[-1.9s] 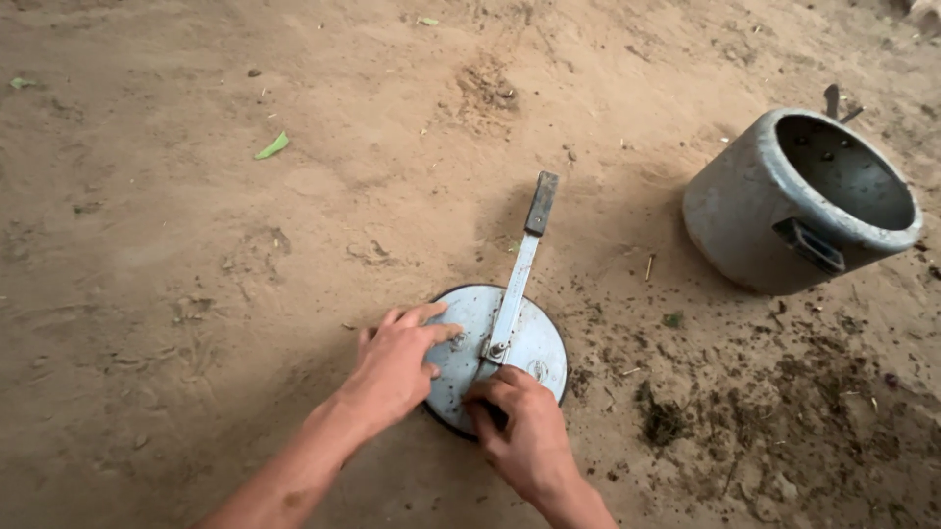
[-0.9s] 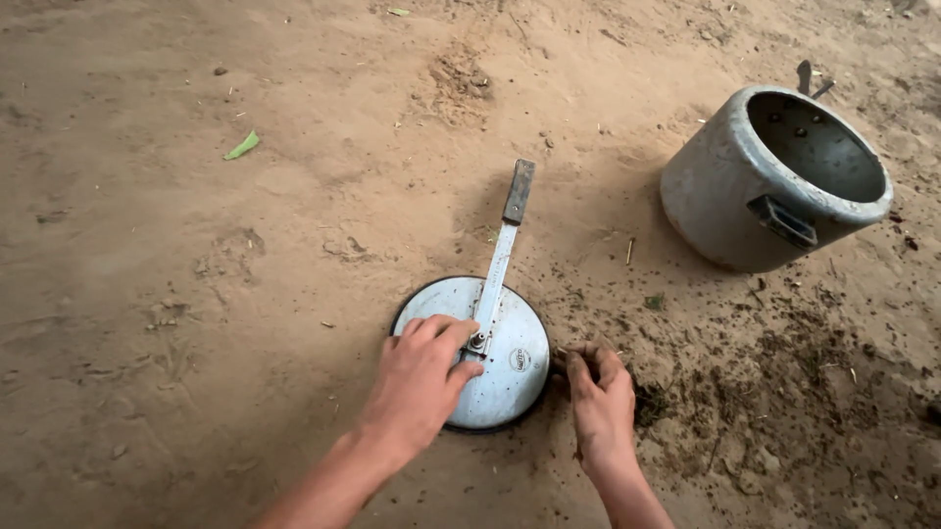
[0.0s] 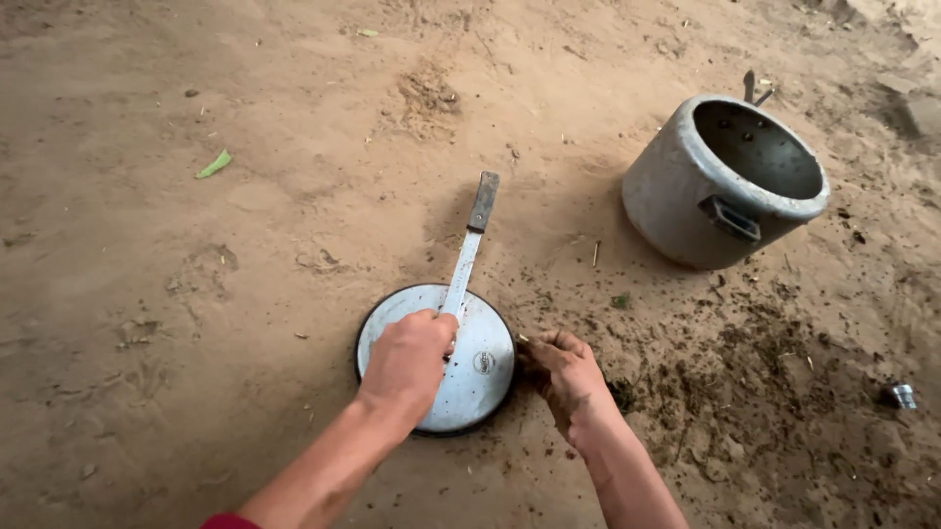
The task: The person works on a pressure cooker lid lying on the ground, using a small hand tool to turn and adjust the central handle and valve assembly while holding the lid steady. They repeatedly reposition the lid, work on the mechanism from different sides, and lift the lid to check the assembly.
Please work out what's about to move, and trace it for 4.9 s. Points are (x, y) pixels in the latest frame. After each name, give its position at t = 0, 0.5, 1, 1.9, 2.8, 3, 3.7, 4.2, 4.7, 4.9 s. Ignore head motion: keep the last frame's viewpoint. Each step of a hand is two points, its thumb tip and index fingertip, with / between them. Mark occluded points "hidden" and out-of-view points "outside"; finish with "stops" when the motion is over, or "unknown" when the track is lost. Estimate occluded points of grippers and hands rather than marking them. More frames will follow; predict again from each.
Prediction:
metal pressure cooker lid with black handle: (445, 350) (478, 304) (448, 276) (447, 311) (454, 311) (446, 312) (460, 312) (457, 310) (447, 309) (447, 309)
small dark scrubber: (535, 373) (536, 303) (541, 294) (550, 278) (540, 269) (490, 277) (565, 263) (616, 256) (507, 269) (529, 264)
left hand: (438, 345)/(446, 342) (414, 300)/(427, 286) (368, 275)/(330, 229) (428, 292)/(404, 279) (444, 289)/(428, 270) (440, 286)/(433, 273) (444, 288)/(430, 270) (439, 285)/(426, 269) (440, 285)/(431, 257) (439, 291)/(429, 260)
right hand: (535, 339)/(528, 337) (517, 298)/(506, 295) (502, 274)/(468, 256) (526, 265)/(531, 258) (517, 259)/(518, 256) (476, 259)/(477, 243) (537, 265)/(542, 254) (588, 267)/(585, 257) (481, 259)/(480, 246) (498, 252)/(496, 244)

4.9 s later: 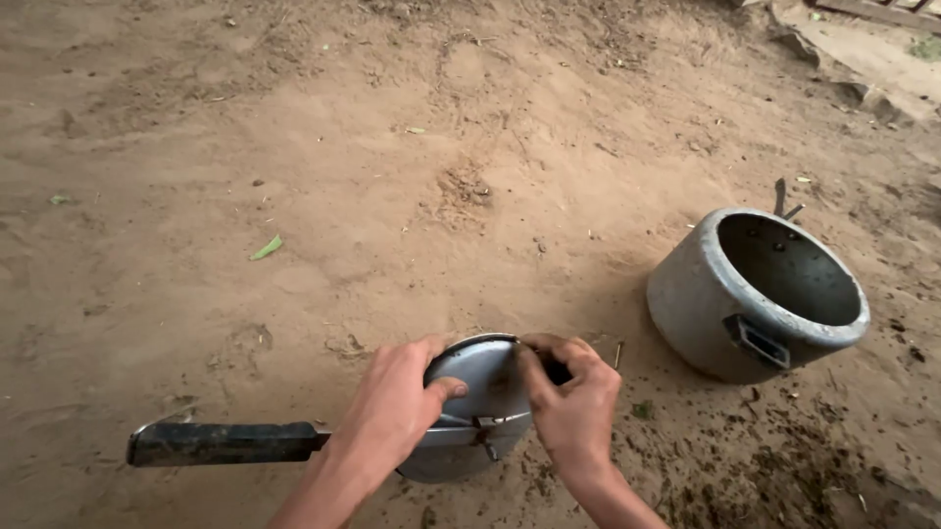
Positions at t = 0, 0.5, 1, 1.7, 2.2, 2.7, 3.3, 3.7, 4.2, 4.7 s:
small dark scrubber: (553, 366) (561, 372) (573, 367) (544, 368) (503, 381) (522, 371) (580, 374) (564, 367) (576, 379) (569, 406)
left hand: (461, 388)/(454, 354) (475, 391)/(462, 362) (480, 396)/(465, 369) (474, 395)/(465, 375) (449, 391)/(462, 379) (454, 390)/(435, 334) (474, 396)/(460, 362) (471, 397)/(460, 354) (455, 396)/(441, 363) (451, 395)/(432, 374)
right hand: (522, 352)/(521, 342) (535, 355)/(533, 344) (549, 349)/(550, 341) (519, 352)/(521, 338) (489, 366)/(488, 344) (503, 355)/(501, 335) (556, 351)/(561, 355) (540, 351)/(541, 347) (549, 358)/(550, 361) (548, 390)/(544, 397)

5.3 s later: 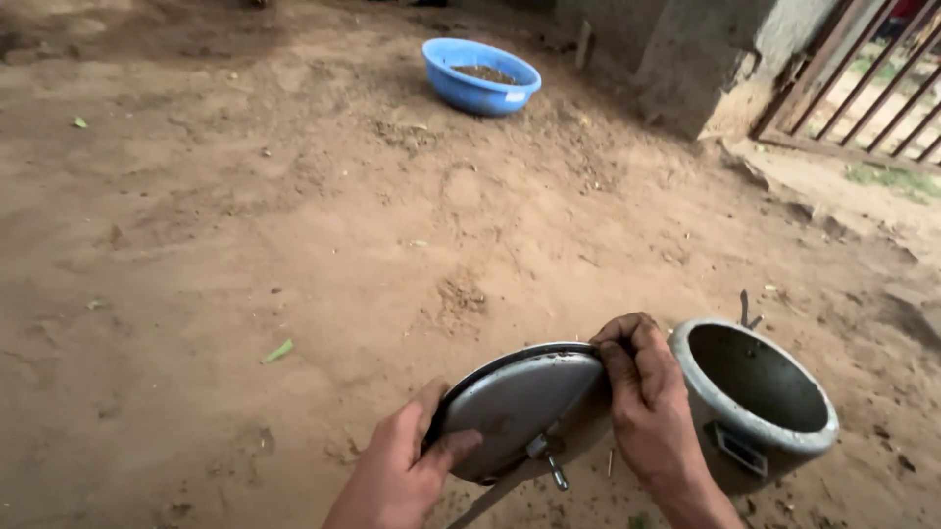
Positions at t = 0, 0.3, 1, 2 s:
metal pressure cooker lid with black handle: (526, 416) (494, 431) (473, 413) (481, 421)
small dark scrubber: (626, 350) (568, 366) (553, 388) hidden
left hand: (475, 427)/(455, 383) (486, 405)/(468, 381) (464, 414)/(449, 373) (469, 422)/(467, 385)
right hand: (606, 348)/(603, 354) (539, 361)/(536, 353) (525, 373)/(520, 344) (530, 382)/(523, 354)

